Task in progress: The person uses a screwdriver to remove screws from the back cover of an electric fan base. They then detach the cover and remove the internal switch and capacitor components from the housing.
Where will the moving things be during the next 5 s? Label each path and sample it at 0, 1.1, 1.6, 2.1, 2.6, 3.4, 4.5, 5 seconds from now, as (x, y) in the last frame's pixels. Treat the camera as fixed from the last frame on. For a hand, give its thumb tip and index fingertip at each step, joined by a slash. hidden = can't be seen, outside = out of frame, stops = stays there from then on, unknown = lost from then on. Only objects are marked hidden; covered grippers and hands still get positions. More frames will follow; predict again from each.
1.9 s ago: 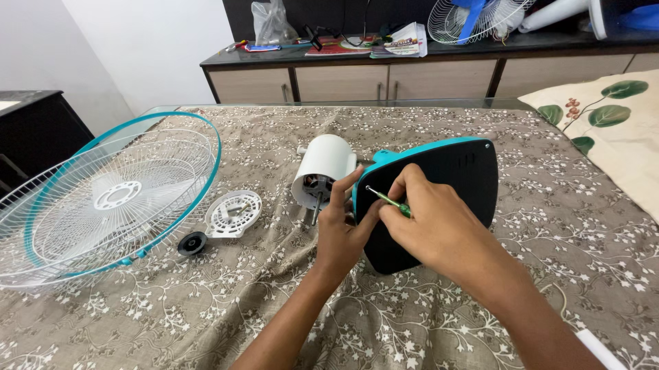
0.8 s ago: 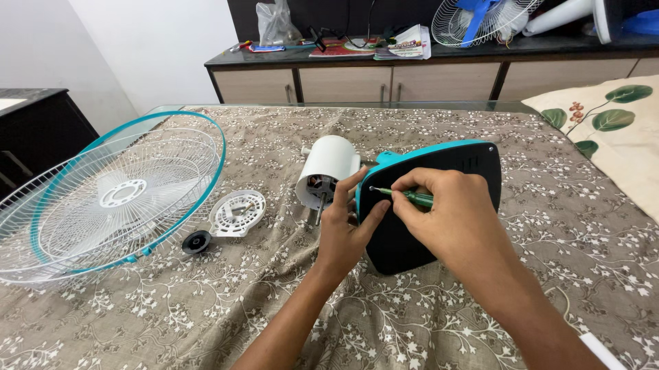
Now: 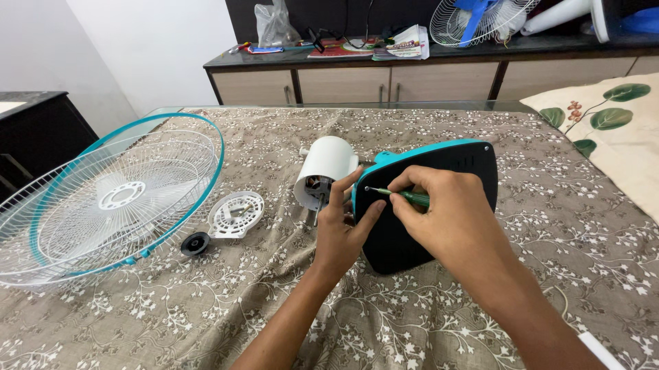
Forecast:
green-handled screwdriver: (407, 196) (387, 203) (387, 204) (387, 201) (389, 202) (384, 201) (392, 202) (394, 198)
left hand: (381, 205)/(360, 168) (379, 205)/(360, 167) (379, 205)/(357, 169) (376, 206)/(358, 168) (375, 205)/(356, 169) (374, 205)/(354, 169) (375, 204)/(353, 172) (346, 195)/(351, 172)
right hand: (393, 198)/(395, 183) (390, 217)/(376, 213) (379, 211)/(401, 212) (379, 209)/(381, 199) (374, 199)/(392, 212) (380, 199)/(391, 211) (379, 197)/(392, 200) (382, 203)/(383, 190)

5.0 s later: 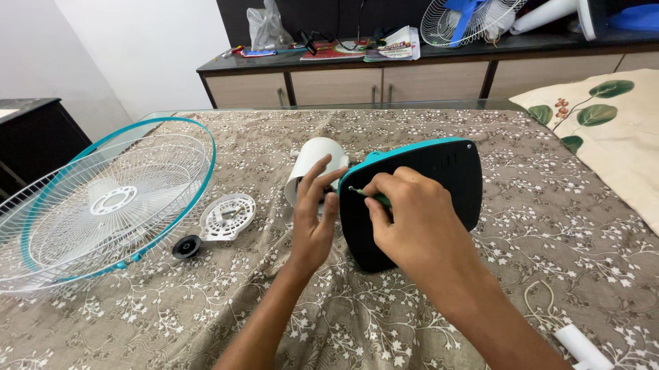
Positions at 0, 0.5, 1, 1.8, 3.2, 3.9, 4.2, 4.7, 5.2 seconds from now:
green-handled screwdriver: (379, 198) (368, 202) (369, 201) (371, 205) (364, 208) (369, 210) (364, 209) stops
left hand: (333, 196)/(338, 173) (328, 196)/(341, 182) (236, 189)/(258, 175) (310, 192)/(318, 181) (342, 195)/(339, 185) stops
right hand: (368, 203)/(369, 191) (360, 200)/(368, 197) (361, 199)/(366, 196) (351, 197)/(371, 203) (352, 209)/(371, 211) (352, 200)/(373, 210) (351, 211)/(365, 207) (349, 208)/(377, 220) (355, 215)/(364, 211)

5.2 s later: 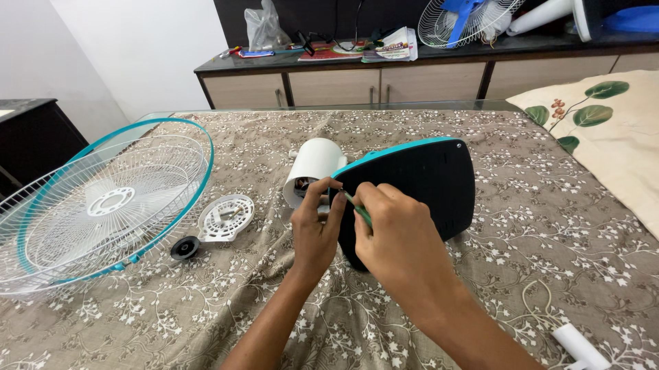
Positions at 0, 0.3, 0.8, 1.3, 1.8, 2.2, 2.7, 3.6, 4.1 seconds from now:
green-handled screwdriver: (361, 211) (358, 208) (361, 209) (374, 208) (389, 200) (387, 201) (378, 207) (366, 204) (369, 205)
right hand: (354, 215)/(363, 211) (328, 214)/(355, 195) (356, 212)/(370, 212) (377, 216)/(367, 206) (383, 206)/(392, 197) (373, 204)/(384, 195) (361, 208)/(372, 200) (358, 210)/(360, 208) (360, 201)/(373, 207)

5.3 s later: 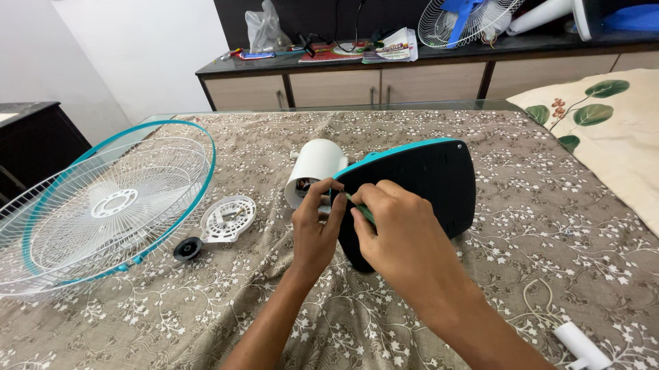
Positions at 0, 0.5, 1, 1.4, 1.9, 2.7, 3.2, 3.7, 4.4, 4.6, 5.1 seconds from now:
green-handled screwdriver: (364, 210) (371, 209) (374, 210) (378, 209) (386, 212) (390, 208) (462, 188) (630, 231) (625, 238) (650, 222) (506, 146)
small silver screw: (343, 191) (344, 192) (342, 192) (342, 192) (356, 188) (366, 179) (422, 167) (588, 230) hidden hidden hidden
left hand: (344, 196)/(339, 184) (344, 197)/(339, 185) (344, 196)/(339, 187) (347, 197)/(333, 186) (363, 207)/(344, 173) (365, 207)/(345, 174) (338, 199)/(343, 195) (332, 202)/(343, 222) (332, 203)/(342, 219) (347, 208)/(342, 198) (348, 208)/(343, 198)
right hand: (354, 215)/(358, 204) (355, 199)/(379, 216) (368, 212)/(371, 205) (348, 197)/(374, 206) (358, 197)/(361, 185) (370, 188)/(376, 176) (427, 181)/(429, 171) (597, 238)/(596, 228) (604, 235)/(599, 220) (637, 200)/(632, 184) (487, 143)/(486, 136)

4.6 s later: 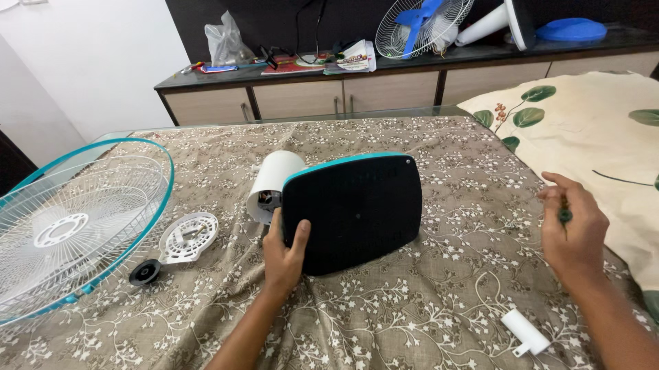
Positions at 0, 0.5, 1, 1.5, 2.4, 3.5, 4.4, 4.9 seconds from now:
green-handled screwdriver: (564, 214) (441, 155) (449, 163) (444, 167) (440, 171) (446, 170) (443, 170) (440, 166)
left hand: (305, 220)/(301, 210) (306, 219)/(302, 210) (305, 217)/(302, 213) (305, 218)/(304, 213) (328, 229)/(310, 213) stops
right hand: (553, 195)/(549, 181) (426, 152)/(425, 146) (436, 168)/(435, 160) (431, 169)/(430, 161) (425, 161)/(425, 159) (435, 167)/(432, 167) (429, 163)/(431, 171) (425, 169)/(427, 162)

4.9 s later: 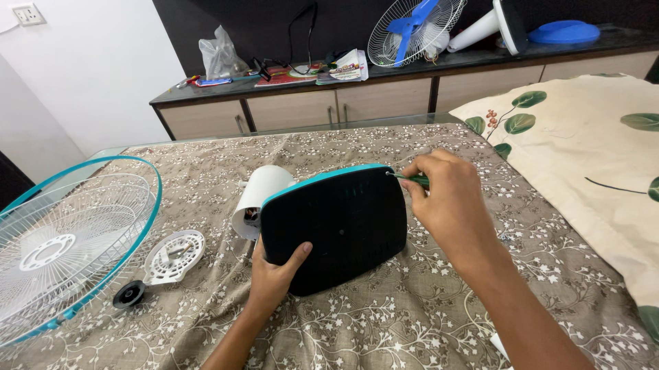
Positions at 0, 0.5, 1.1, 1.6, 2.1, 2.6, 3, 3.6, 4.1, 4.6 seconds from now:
right hand: (403, 183)/(405, 176) (405, 172)/(412, 176) (390, 187)/(404, 164) (405, 178)/(411, 178) (410, 193)/(406, 183) (404, 178)/(412, 183) (401, 186)/(404, 180) (409, 175)/(416, 185) (406, 188)/(401, 184) (405, 178)/(412, 188)

